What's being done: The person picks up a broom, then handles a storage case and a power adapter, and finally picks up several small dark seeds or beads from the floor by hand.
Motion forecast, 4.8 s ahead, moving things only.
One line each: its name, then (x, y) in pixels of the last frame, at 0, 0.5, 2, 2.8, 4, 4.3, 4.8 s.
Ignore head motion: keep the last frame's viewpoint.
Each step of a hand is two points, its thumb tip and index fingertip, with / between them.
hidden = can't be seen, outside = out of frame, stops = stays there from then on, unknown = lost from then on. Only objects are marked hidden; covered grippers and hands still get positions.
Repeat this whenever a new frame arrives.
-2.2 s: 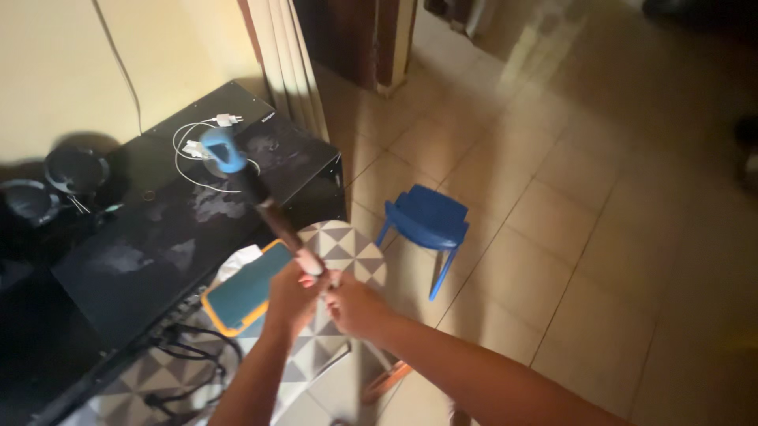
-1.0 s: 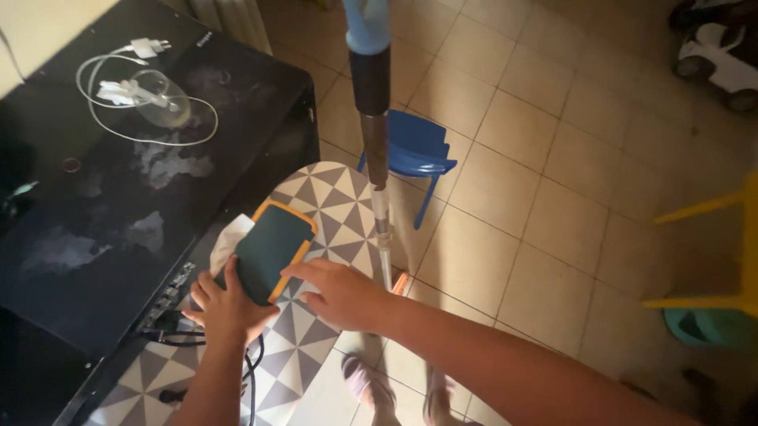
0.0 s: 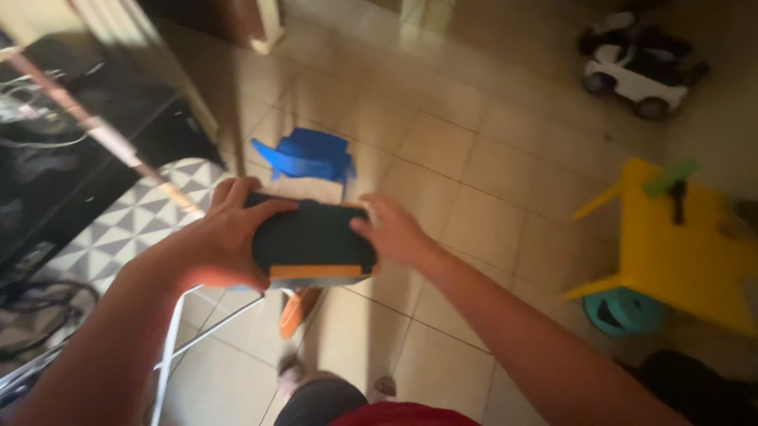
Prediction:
teal and orange tissue box: (313, 240) (462, 126) outside outside outside outside outside
left hand: (263, 294)/(298, 209) (396, 175)/(432, 107) outside (192, 6)/(184, 20) outside outside outside
right hand: (353, 230)/(349, 208) (492, 123)/(469, 134) outside outside outside outside outside

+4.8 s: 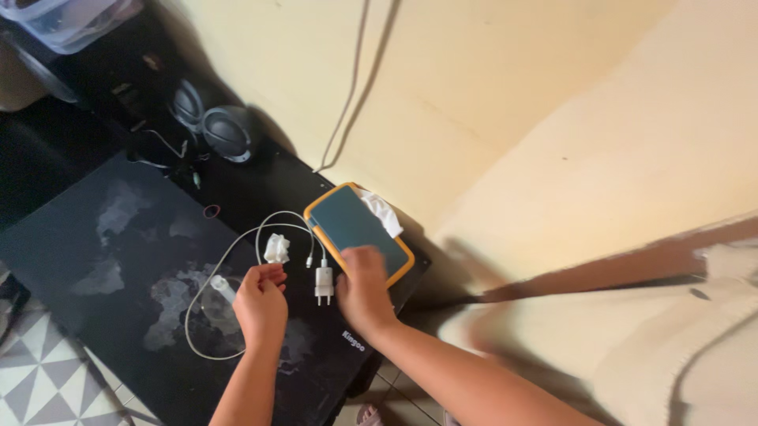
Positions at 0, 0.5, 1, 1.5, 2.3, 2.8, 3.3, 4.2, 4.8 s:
teal and orange tissue box: (358, 234) (398, 247) stops
white power adapter with cable: (323, 282) (323, 282) (299, 269) (304, 278) (314, 276) (313, 283) (316, 291) (315, 276) (313, 284)
crumpled white tissue: (276, 248) (276, 248) (293, 271) (334, 250) hidden hidden hidden hidden hidden
clear glass mug: (225, 302) (225, 302) hidden hidden (282, 304) (284, 307) (281, 311) (278, 300) (263, 300)
left hand: (264, 279)/(280, 269) (280, 288)/(291, 283) (294, 288)/(300, 288) (291, 294)/(301, 289) (281, 326)/(260, 290) (291, 302)/(264, 279) (271, 290)/(256, 280) (272, 300)/(267, 281) (260, 318)/(263, 301)
right hand: (355, 275)/(356, 252) (330, 293)/(316, 284) (314, 277)/(297, 260) (315, 271)/(314, 268) (336, 268)/(328, 254) (337, 289)/(326, 276) (331, 288)/(326, 280) (352, 306)/(345, 280) (350, 292)/(339, 285)

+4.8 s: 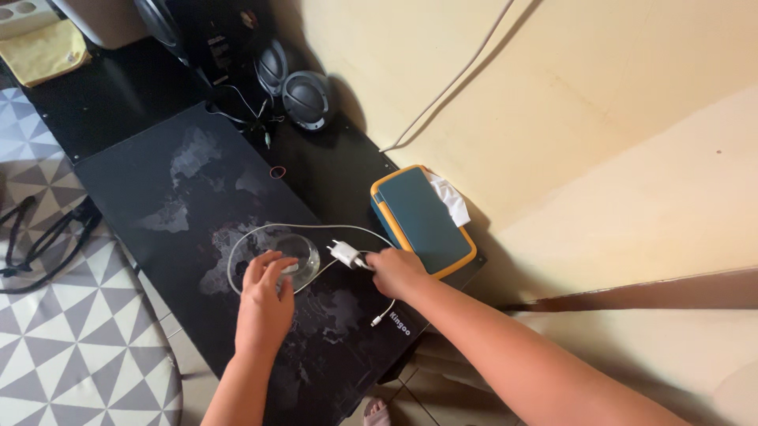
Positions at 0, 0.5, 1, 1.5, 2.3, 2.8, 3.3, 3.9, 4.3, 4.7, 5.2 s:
white power adapter with cable: (345, 253) (344, 273) (384, 273) (409, 396) hidden hidden hidden hidden hidden hidden outside
clear glass mug: (293, 260) (287, 266) (318, 309) (298, 348) outside stops
left hand: (286, 278)/(292, 262) (286, 289)/(295, 275) (312, 345)/(318, 334) outside/(313, 387) outside unknown
right hand: (378, 272)/(368, 263) (387, 297)/(385, 296) (397, 272)/(397, 270) (445, 414)/(441, 415) unknown

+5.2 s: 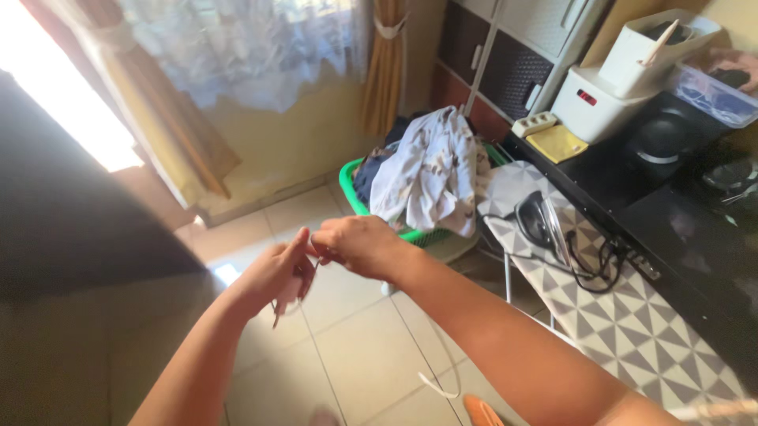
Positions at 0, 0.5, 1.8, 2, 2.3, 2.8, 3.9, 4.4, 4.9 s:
white power adapter with cable: (289, 290) (371, 122) (470, 94) (468, 94) (467, 77) (483, 69) (494, 88) (501, 96) (502, 76)
left hand: (298, 235)/(307, 252) (360, 93)/(376, 76) (508, 64)/(489, 113) (491, 113)/(470, 126) (481, 91)/(495, 91) (484, 95)/(494, 91) (480, 101)/(490, 106) (488, 106)/(483, 108) (501, 108)/(499, 112)
right hand: (333, 255)/(329, 255) (378, 189)/(381, 189) (484, 109)/(492, 93) (484, 103)/(482, 86) (486, 76)/(492, 53) (492, 69)/(507, 44) (490, 113)/(493, 95) (497, 125)/(502, 108) (492, 126)/(497, 126)

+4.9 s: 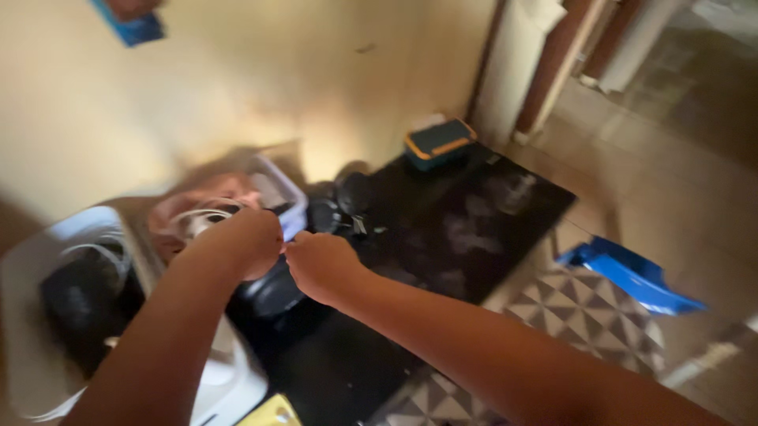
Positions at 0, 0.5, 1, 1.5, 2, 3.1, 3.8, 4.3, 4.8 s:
left hand: (268, 243)/(265, 245) (468, 255)/(472, 251) (615, 317)/(616, 314) (648, 320)/(653, 312) outside outside outside outside outside
right hand: (295, 265)/(292, 258) (462, 260)/(466, 265) (628, 340)/(619, 336) (649, 323)/(643, 330) outside outside outside outside outside

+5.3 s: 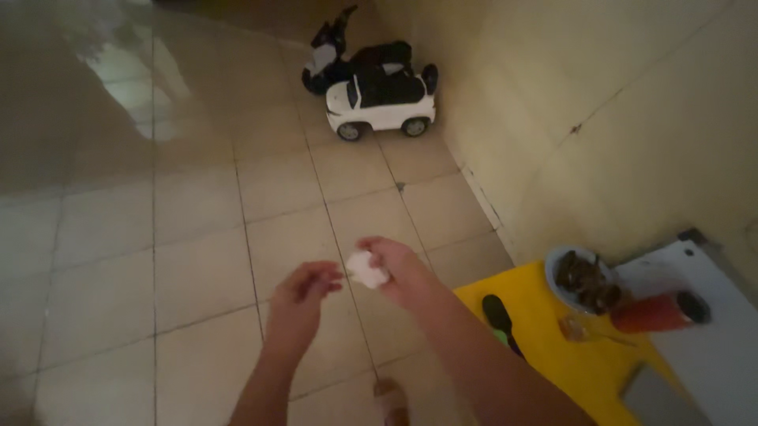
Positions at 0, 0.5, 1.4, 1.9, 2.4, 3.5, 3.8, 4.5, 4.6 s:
crumpled white tissue: (367, 270) (357, 303) outside outside outside outside outside outside outside
left hand: (326, 272)/(335, 266) (320, 333)/(330, 318) outside outside outside outside outside stops
right hand: (373, 257)/(361, 243) (366, 292)/(357, 280) outside outside outside outside outside outside outside

